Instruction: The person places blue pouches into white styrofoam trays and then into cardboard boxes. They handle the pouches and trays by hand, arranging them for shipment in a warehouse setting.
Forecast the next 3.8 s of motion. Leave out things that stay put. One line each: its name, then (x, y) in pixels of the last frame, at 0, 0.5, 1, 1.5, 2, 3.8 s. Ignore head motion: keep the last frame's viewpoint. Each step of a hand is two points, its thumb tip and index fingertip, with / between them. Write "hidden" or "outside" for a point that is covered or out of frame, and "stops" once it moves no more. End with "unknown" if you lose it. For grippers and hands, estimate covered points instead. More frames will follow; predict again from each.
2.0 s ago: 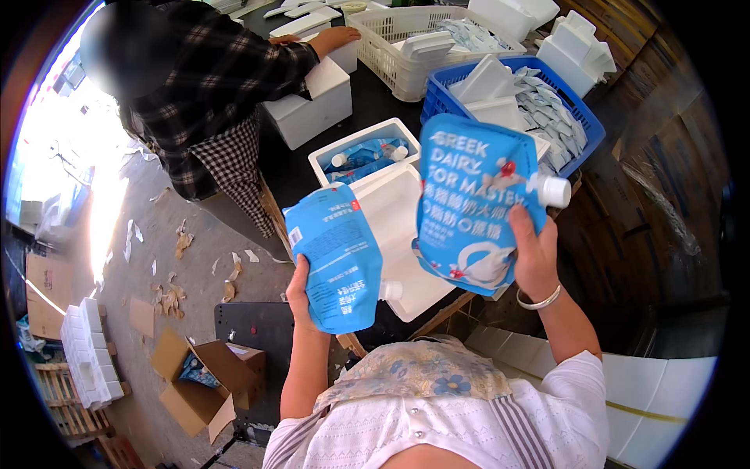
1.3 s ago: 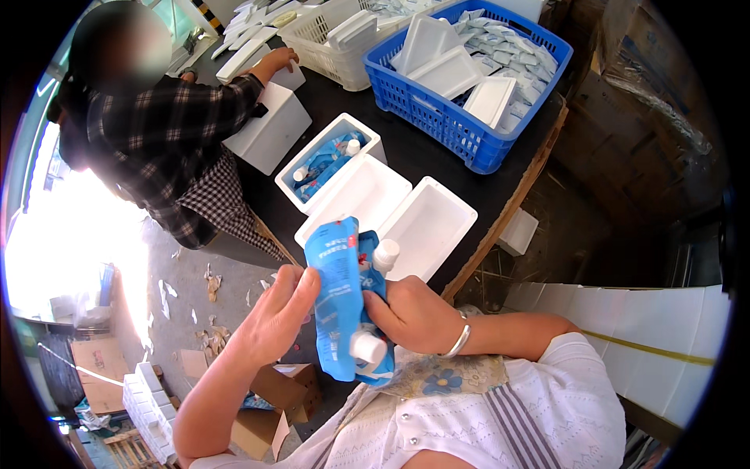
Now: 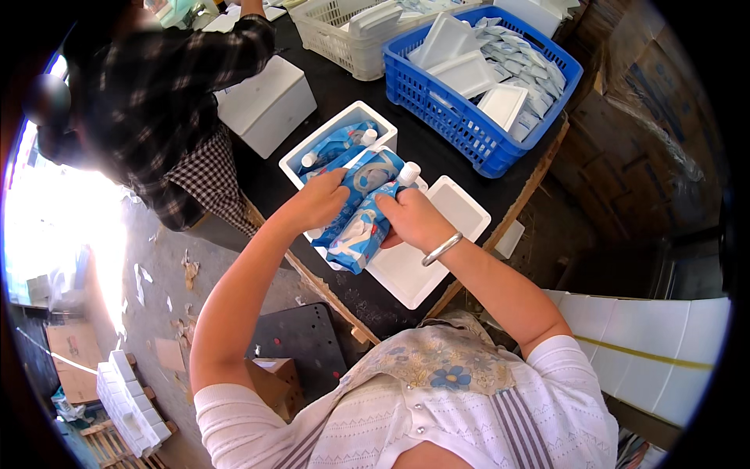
blue spouted yogurt pouch: (361, 185) (365, 189) (326, 149) (326, 149) (326, 149) hidden
blue spouted yogurt pouch: (366, 229) (354, 228) (339, 163) (339, 163) (339, 163) hidden
white styrofoam box: (334, 252) (334, 252) (334, 252) (336, 164) (276, 87) (276, 87)
white styrofoam box: (336, 143) (336, 143) (336, 143) (325, 116) (280, 37) (280, 37)
white styrofoam box: (428, 243) (428, 243) (428, 243) (386, 201) (393, 265) hidden
left hand: (340, 190)/(345, 177) (341, 197)/(346, 183) (316, 218)/(287, 197) (306, 206)/(294, 213) (362, 306)/(350, 300) (258, 401)/(257, 402)
right hand: (376, 195)/(381, 220) (366, 214)/(383, 234) (438, 195)/(446, 162) (430, 179)/(441, 185) (409, 219)/(418, 217) (236, 396)/(235, 389)

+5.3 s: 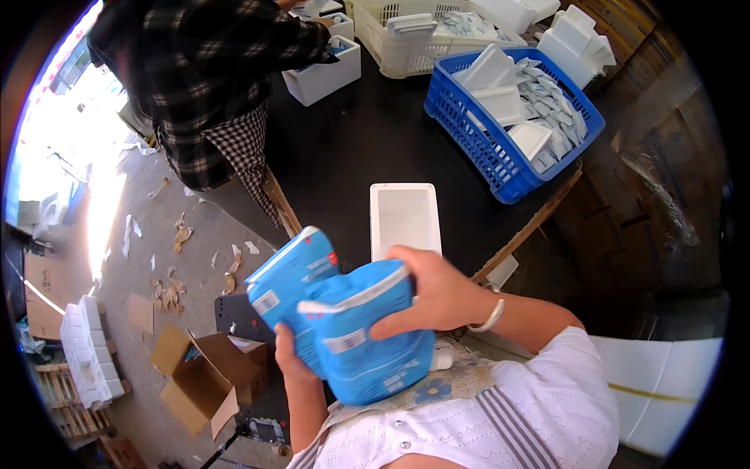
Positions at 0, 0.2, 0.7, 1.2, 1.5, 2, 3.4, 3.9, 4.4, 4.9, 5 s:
blue spouted yogurt pouch: (291, 287) (368, 258) (398, 299) (432, 309) (423, 257) (397, 221) (375, 62) (375, 62) hidden hidden hidden
blue spouted yogurt pouch: (373, 334) (510, 228) (460, 262) (478, 288) (470, 259) (427, 254) (381, 69) (381, 69) hidden hidden hidden
left hand: (269, 329)/(292, 294) (321, 260)/(346, 245) (371, 278)/(407, 259) (399, 304)/(382, 268) (446, 245)/(404, 230) (405, 232)/(387, 218) (362, 179)/(334, 170) (423, 287)/(421, 259) (447, 265)/(447, 237) (478, 245)/(472, 213) (474, 240)/(469, 212)
right hand: (374, 339)/(372, 280) (534, 232)/(541, 186) (464, 347)/(455, 348) (457, 362)/(440, 296) (458, 269)/(441, 250) (413, 245)/(426, 246) (364, 131)/(362, 128) (419, 276)/(417, 287) (434, 355)/(427, 357) (466, 305)/(464, 307) (475, 291)/(474, 293)

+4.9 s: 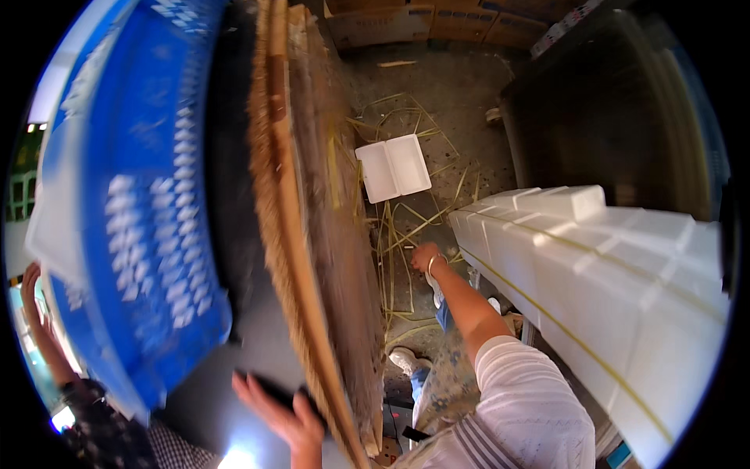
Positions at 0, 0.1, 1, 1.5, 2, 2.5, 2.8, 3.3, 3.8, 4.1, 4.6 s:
white styrofoam box: (376, 172) (376, 172) (415, 246) outside hidden outside outside outside (248, 467) stops
white styrofoam box: (409, 164) (409, 164) (447, 187) outside hidden outside outside (245, 448) (219, 458) stops
yellow plastic strap: (410, 220) (410, 220) (382, 212) (409, 458) (319, 430) outside outside outside hidden hidden hidden
left hand: (298, 394)/(250, 377) (286, 407)/(245, 392) (292, 391)/(257, 372) outside/(346, 457) (358, 468)/(354, 462) outside outside outside outside outside outside
right hand: (418, 261)/(420, 262) (410, 229)/(412, 230) (414, 208)/(414, 199) outside unknown

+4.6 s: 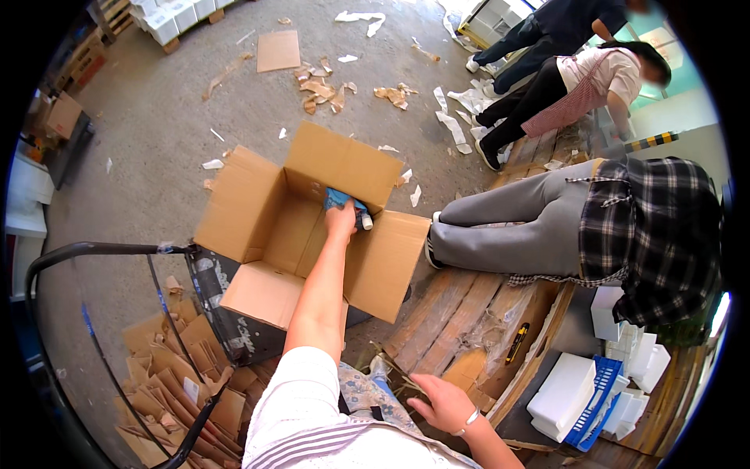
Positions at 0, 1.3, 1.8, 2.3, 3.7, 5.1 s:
brown cardboard box: (311, 229) (286, 363) (287, 340) stops
brown cardboard box: (296, 241) (296, 241) (309, 234) (309, 255) (301, 234) (301, 234)
blue spouted yogurt pouch: (346, 208) outside (274, 365) (263, 360) (304, 371) (529, 457)
blue spouted yogurt pouch: hidden hidden hidden hidden (345, 266) (537, 452)
left hand: (350, 199)/(354, 212) outside (284, 409)/(287, 410) (283, 406)/(285, 405) (291, 399)/(296, 404) (495, 460)/(499, 440)
right hand: (410, 402)/(413, 376) (339, 373)/(343, 358) (307, 263)/(306, 238) (313, 279)/(320, 280) (378, 284)/(394, 272) (541, 455)/(553, 429)

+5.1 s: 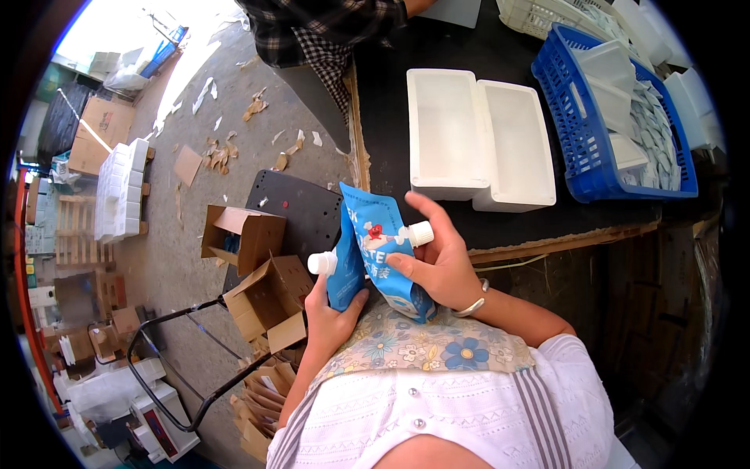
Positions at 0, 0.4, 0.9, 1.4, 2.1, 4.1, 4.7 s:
white styrofoam box: (446, 132) (446, 132) (446, 132) (446, 132) (446, 132) outside outside
white styrofoam box: (514, 145) (514, 145) (514, 145) (514, 145) (514, 145) (513, 146) (433, 146)
blue spouted yogurt pouch: (343, 267) (289, 229) (261, 196) (374, 184) (433, 126) outside outside
blue spouted yogurt pouch: (387, 252) (318, 184) (325, 235) (412, 139) (451, 133) (445, 1) (445, 1)
left hand: (368, 295)/(348, 265) (309, 240)/(325, 230) (260, 267)/(290, 234) (358, 123)/(376, 145) (435, 126)/(416, 127) (431, 21)/outside (389, 169)/(383, 148)
right hand: (392, 254)/(402, 198) (305, 201)/(322, 163) (333, 277)/(317, 174) (437, 192)/(443, 106) (466, 111)/(474, 112) (534, 190)/(551, 182) (686, 214)/(661, 219)

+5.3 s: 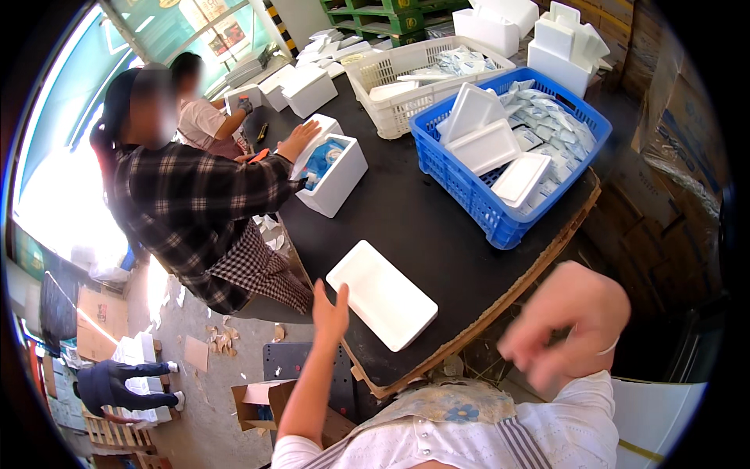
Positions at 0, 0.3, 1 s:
white styrofoam box: (332, 175) (319, 171) (345, 185)
blue spouted yogurt pouch: (328, 163) (328, 163) (357, 197)
left hand: (347, 285)/(324, 279) (332, 212)/(318, 192) (336, 193)/(315, 190)
right hand: (532, 383)/(517, 362) (449, 325)/(442, 308) (358, 185)/(360, 158)

